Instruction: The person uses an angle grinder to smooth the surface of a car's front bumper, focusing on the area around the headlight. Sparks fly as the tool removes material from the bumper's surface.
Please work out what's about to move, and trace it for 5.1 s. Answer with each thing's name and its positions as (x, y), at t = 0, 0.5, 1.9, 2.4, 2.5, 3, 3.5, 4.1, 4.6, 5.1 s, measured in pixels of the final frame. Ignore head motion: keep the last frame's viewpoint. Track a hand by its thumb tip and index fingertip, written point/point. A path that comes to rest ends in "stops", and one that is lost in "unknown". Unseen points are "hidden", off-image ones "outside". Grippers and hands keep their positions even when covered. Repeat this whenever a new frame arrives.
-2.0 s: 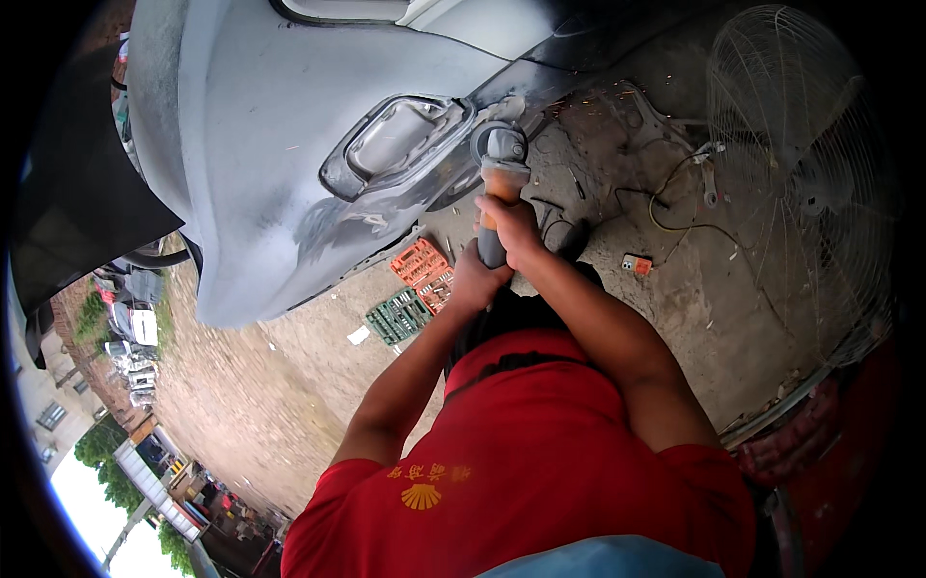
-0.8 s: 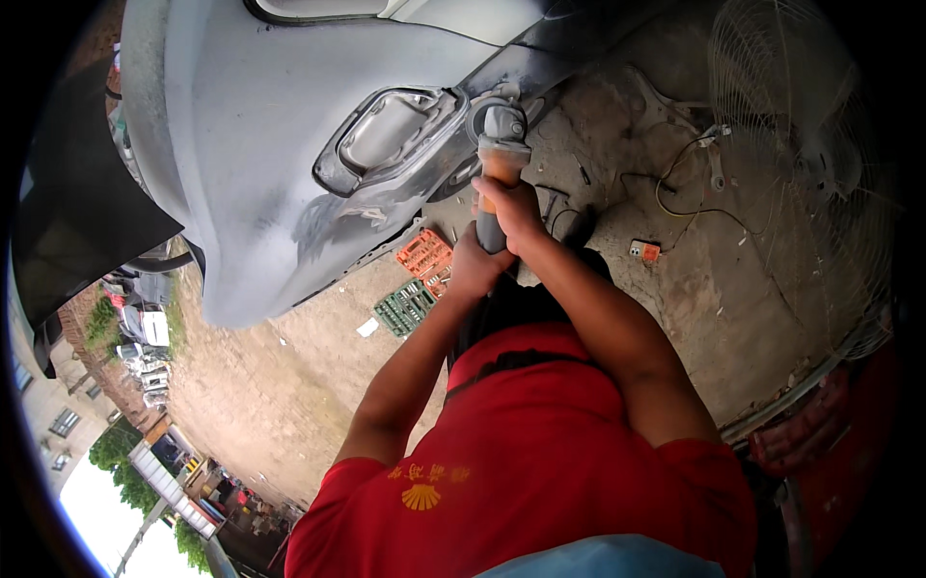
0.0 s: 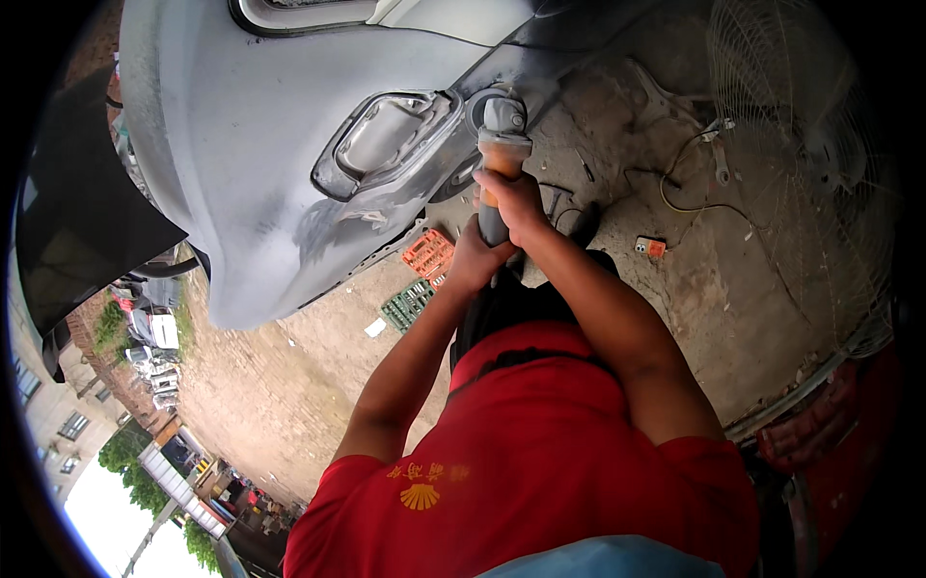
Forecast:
orange and gray angle grinder: (502, 162) (507, 161) (507, 161) (505, 159) (507, 159) (506, 152) (515, 153) stops
left hand: (515, 241)/(500, 227) (476, 201)/(495, 230) (477, 198)/(498, 231) (474, 197)/(495, 231) (475, 198)/(499, 233) (491, 192)/(499, 226) (500, 196)/(498, 228) stops
right hand: (475, 176)/(481, 181) (480, 170)/(481, 179) (483, 168)/(484, 177) (478, 166)/(480, 177) (481, 167)/(482, 181) (484, 158)/(484, 171) (490, 161)/(487, 170) (495, 154)/(490, 161) stops

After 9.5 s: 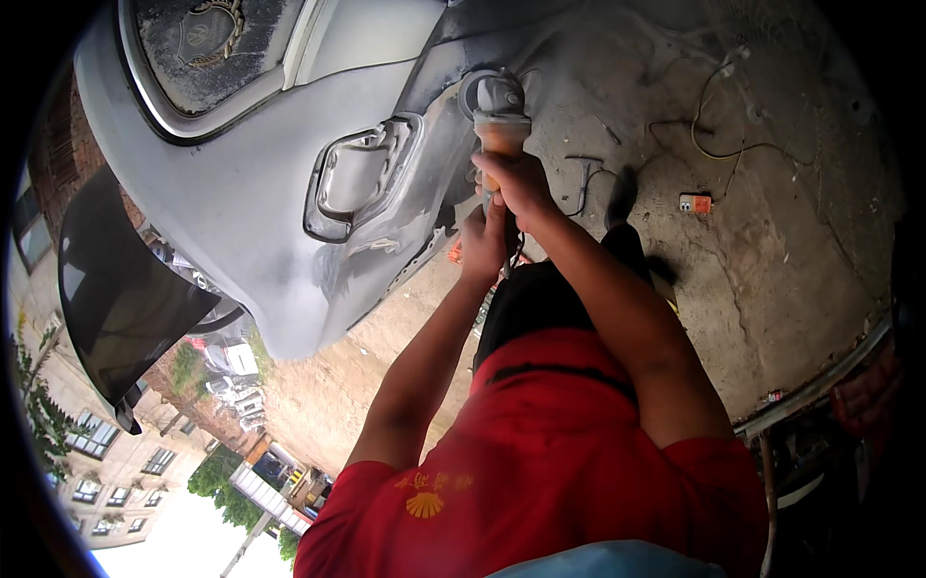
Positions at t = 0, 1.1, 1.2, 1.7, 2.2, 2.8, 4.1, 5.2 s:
orange and gray angle grinder: (501, 143) (508, 137) (510, 140) (491, 147) (488, 146) stops
left hand: (497, 194)/(507, 223) (501, 185)/(508, 219) (505, 188)/(508, 224) (501, 204)/(486, 226) (490, 201)/(471, 222) (482, 211)/(471, 237) (485, 206)/(473, 227) (483, 209)/(481, 229)
right hand: (475, 158)/(478, 166) (483, 145)/(483, 155) (486, 150)/(486, 159) (472, 153)/(469, 161) (471, 147)/(465, 156) (455, 161)/(451, 169) (464, 153)/(459, 161) (458, 159)/(458, 164)

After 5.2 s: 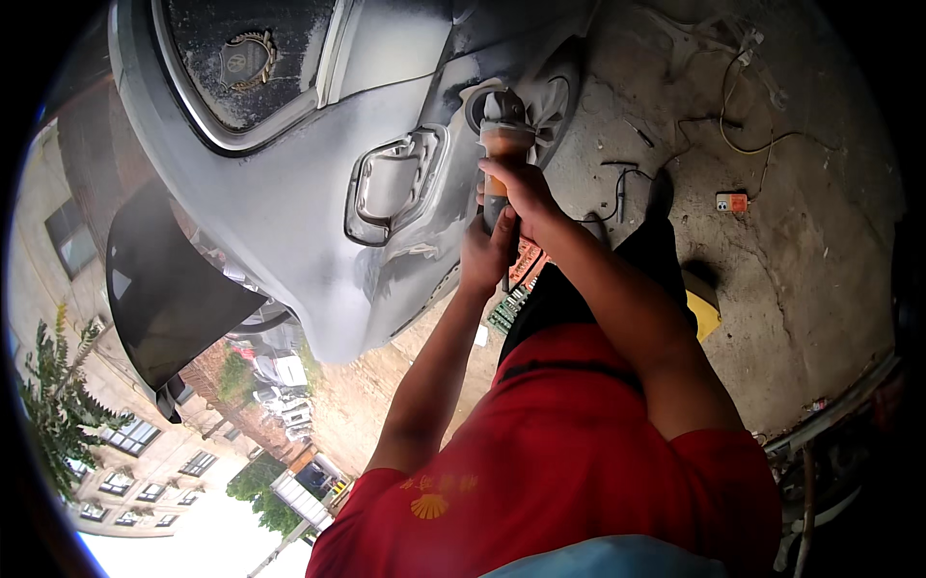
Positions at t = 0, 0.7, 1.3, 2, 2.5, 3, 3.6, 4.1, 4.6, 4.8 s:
orange and gray angle grinder: (505, 155) (508, 153) (519, 152) (523, 150) (550, 171) (580, 202) (569, 242) (590, 249) (634, 232) (614, 204)
left hand: (508, 210)/(509, 230) (514, 211)/(517, 223) (532, 211)/(528, 223) (535, 205)/(534, 220) (563, 216)/(556, 242) (600, 279)/(576, 261) (595, 323)/(581, 298) (633, 317)/(614, 299) (679, 304)/(648, 283) (669, 285)/(636, 272)
right hand: (481, 164)/(483, 170) (485, 168)/(490, 172) (494, 162)/(499, 169) (498, 160)/(503, 166) (533, 171)/(534, 182) (561, 223)/(566, 225) (551, 266)/(559, 262) (576, 279)/(576, 273) (619, 263)/(622, 261) (604, 234)/(608, 231)

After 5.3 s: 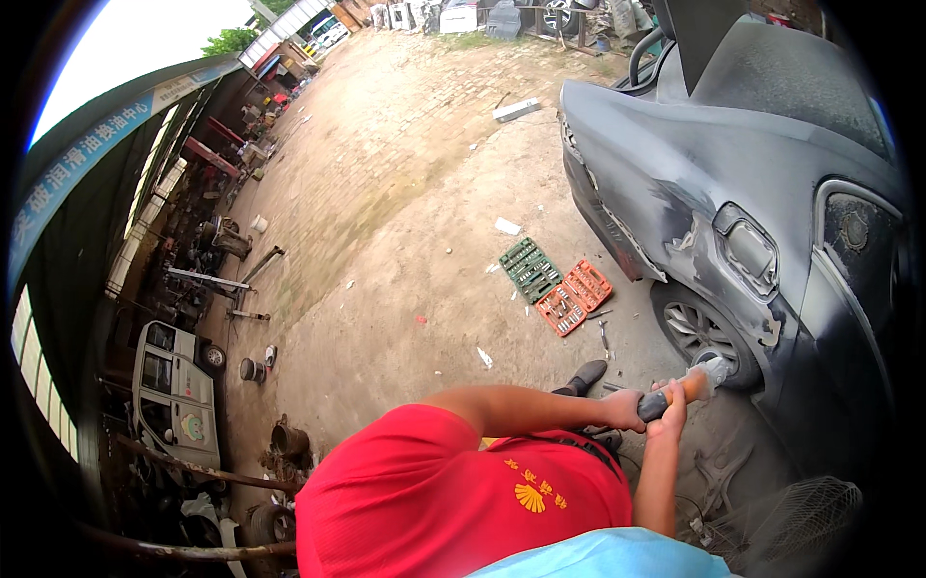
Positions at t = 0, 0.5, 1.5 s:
orange and gray angle grinder: (692, 387) (691, 403) (696, 406)
left hand: (641, 429)/(640, 410) (640, 443)/(641, 426) (646, 445)/(644, 430)

